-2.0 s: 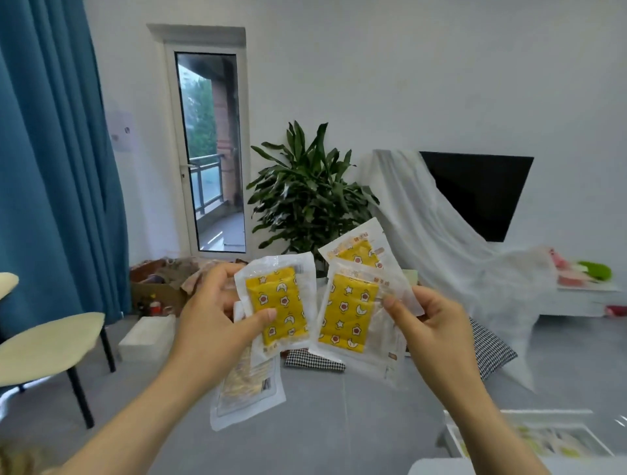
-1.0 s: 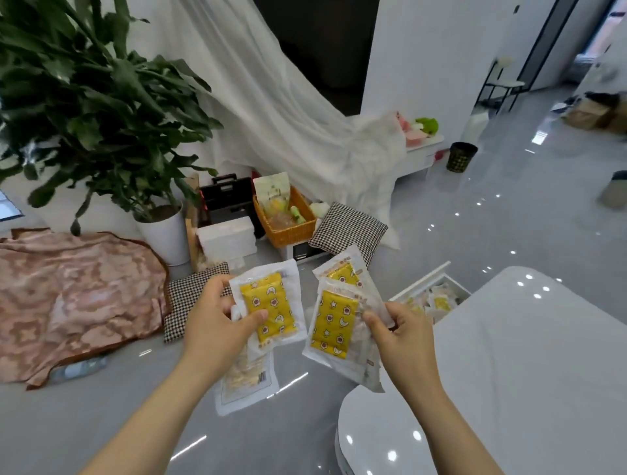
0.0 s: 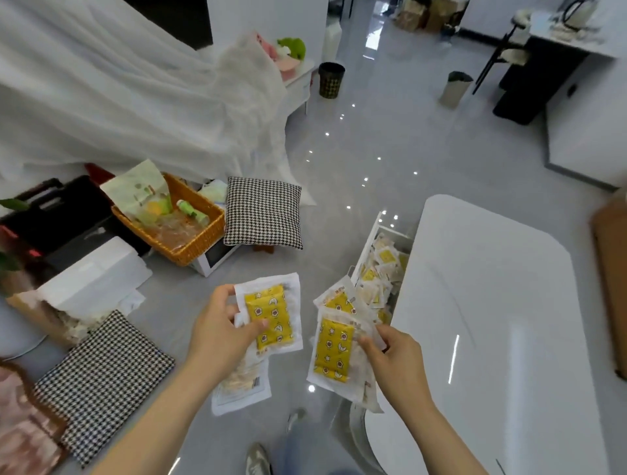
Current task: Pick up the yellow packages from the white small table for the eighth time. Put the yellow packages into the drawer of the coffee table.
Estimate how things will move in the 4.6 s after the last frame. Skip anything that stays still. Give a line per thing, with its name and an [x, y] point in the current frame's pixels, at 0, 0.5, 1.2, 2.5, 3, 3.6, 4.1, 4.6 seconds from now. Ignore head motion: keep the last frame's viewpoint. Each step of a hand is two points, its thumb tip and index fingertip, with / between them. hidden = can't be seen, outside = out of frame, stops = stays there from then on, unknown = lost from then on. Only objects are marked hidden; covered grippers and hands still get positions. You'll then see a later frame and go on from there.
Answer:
bunch of yellow packages: [259, 339] [289, 243] [348, 194] [390, 223] [380, 243] [380, 261] [380, 275] [385, 267]
bunch of yellow packages: [343, 341] [353, 289] [389, 272] [381, 291] [368, 303] [363, 317] stops
left hand: [268, 320]/[248, 294] [299, 233]/[292, 213] [357, 192]/[361, 177] [398, 225]/[406, 225] [387, 245]/[393, 246] [387, 262]/[392, 264] [384, 272]/[389, 274] [389, 256]/[392, 255]
right hand: [358, 331]/[356, 340] [370, 269]/[366, 280] [406, 252]/[400, 261] [400, 280]/[399, 273] [380, 292]/[377, 288] [376, 314]/[371, 313] [371, 311]/[368, 320] [373, 299]/[372, 308]

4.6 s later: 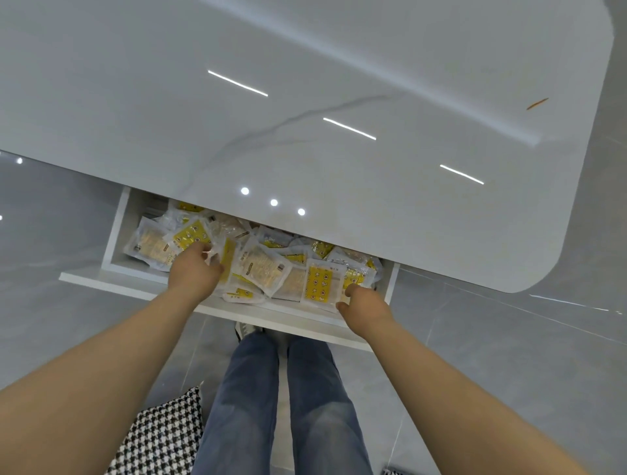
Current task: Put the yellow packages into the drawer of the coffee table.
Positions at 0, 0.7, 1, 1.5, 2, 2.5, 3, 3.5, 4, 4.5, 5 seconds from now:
bunch of yellow packages: [249, 266] [234, 301] [234, 301] hidden hidden hidden hidden hidden hidden hidden hidden
left hand: [222, 264]/[210, 249] [191, 277]/[201, 227] unknown
right hand: [340, 297]/[347, 289] [370, 306]/[380, 280] unknown

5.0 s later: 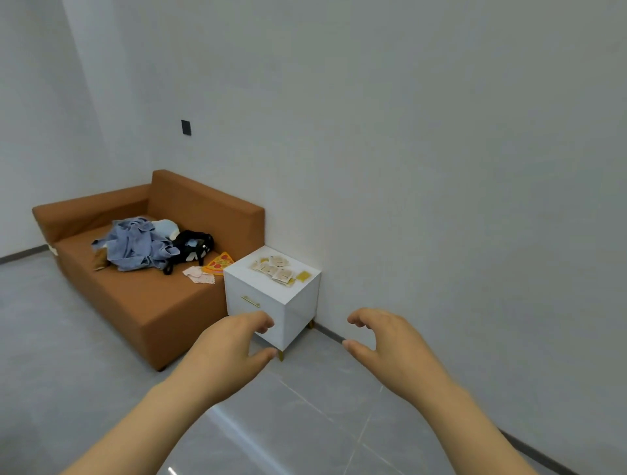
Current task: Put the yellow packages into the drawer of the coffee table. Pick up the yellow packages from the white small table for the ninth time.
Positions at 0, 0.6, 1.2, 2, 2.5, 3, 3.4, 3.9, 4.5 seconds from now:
left hand: [280, 346]/[279, 318] [251, 249]/[252, 240] [259, 220]/[258, 217] [246, 227]/[245, 227] [253, 250]/[247, 250] [262, 263]/[251, 261] [266, 263]/[252, 261] [266, 264]/[255, 264] [259, 263]/[258, 264]
right hand: [343, 336]/[344, 313] [296, 249]/[298, 241] [296, 229]/[297, 225] [278, 234]/[283, 233] [280, 255]/[286, 255] [277, 274]/[288, 266] [277, 276]/[288, 267] [277, 275]/[288, 269] [276, 273]/[279, 271]

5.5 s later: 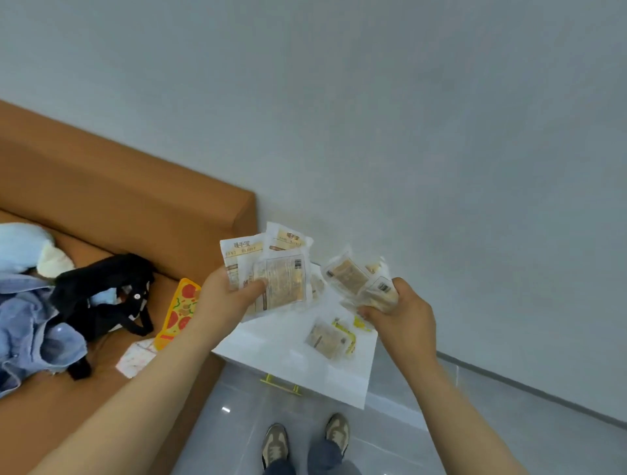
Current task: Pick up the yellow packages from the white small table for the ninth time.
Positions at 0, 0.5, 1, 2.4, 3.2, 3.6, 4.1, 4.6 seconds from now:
bunch of yellow packages with printed backs: [267, 271] [539, 181] hidden hidden hidden hidden hidden hidden
bunch of yellow packages with printed backs: [361, 281] outside hidden hidden hidden hidden hidden hidden
left hand: [263, 279]/[267, 264] [532, 196]/[550, 168] unknown
right hand: [363, 307]/[380, 303] outside unknown

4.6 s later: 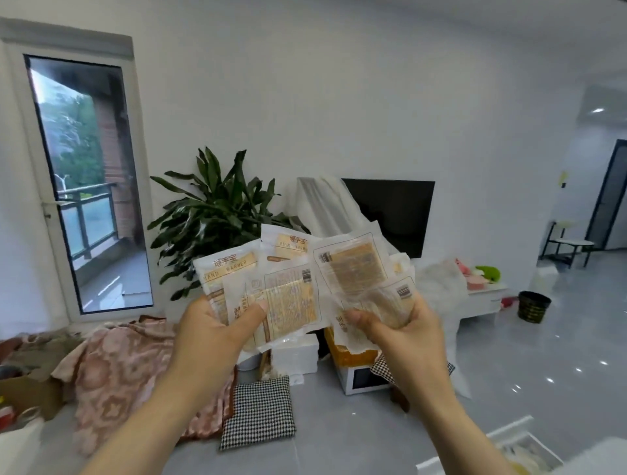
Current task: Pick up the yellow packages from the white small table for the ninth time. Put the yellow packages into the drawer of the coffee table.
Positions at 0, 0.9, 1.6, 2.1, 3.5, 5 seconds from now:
bunch of yellow packages with printed backs: [265, 290] [353, 286] [398, 295] [438, 308] [515, 380] [523, 459]
bunch of yellow packages with printed backs: [362, 284] [407, 302] [446, 320] [480, 348] [504, 401] outside
left hand: [264, 304]/[271, 288] [351, 289]/[354, 277] [394, 294]/[399, 290] [435, 307]/[441, 306] [514, 377]/[520, 380] [513, 446]/[524, 455]
right hand: [350, 316]/[366, 285] [391, 304]/[406, 297] [431, 314]/[444, 313] [472, 341]/[485, 342] [491, 401]/[497, 409] outside

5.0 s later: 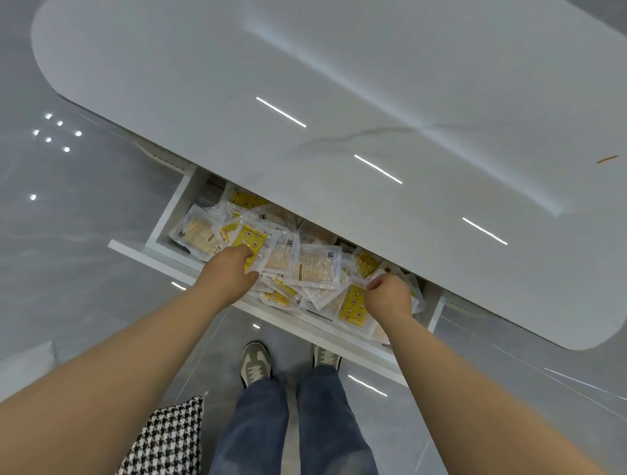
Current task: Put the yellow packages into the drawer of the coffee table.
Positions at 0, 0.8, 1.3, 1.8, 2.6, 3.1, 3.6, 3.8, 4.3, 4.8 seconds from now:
bunch of yellow packages with printed backs: [266, 249] [321, 383] hidden hidden hidden hidden hidden hidden hidden hidden
bunch of yellow packages with printed backs: [338, 274] [469, 431] hidden hidden hidden hidden hidden hidden hidden hidden
left hand: [258, 270]/[250, 248] [342, 373]/[346, 289] unknown
right hand: [376, 295]/[367, 290] outside/[588, 402] unknown

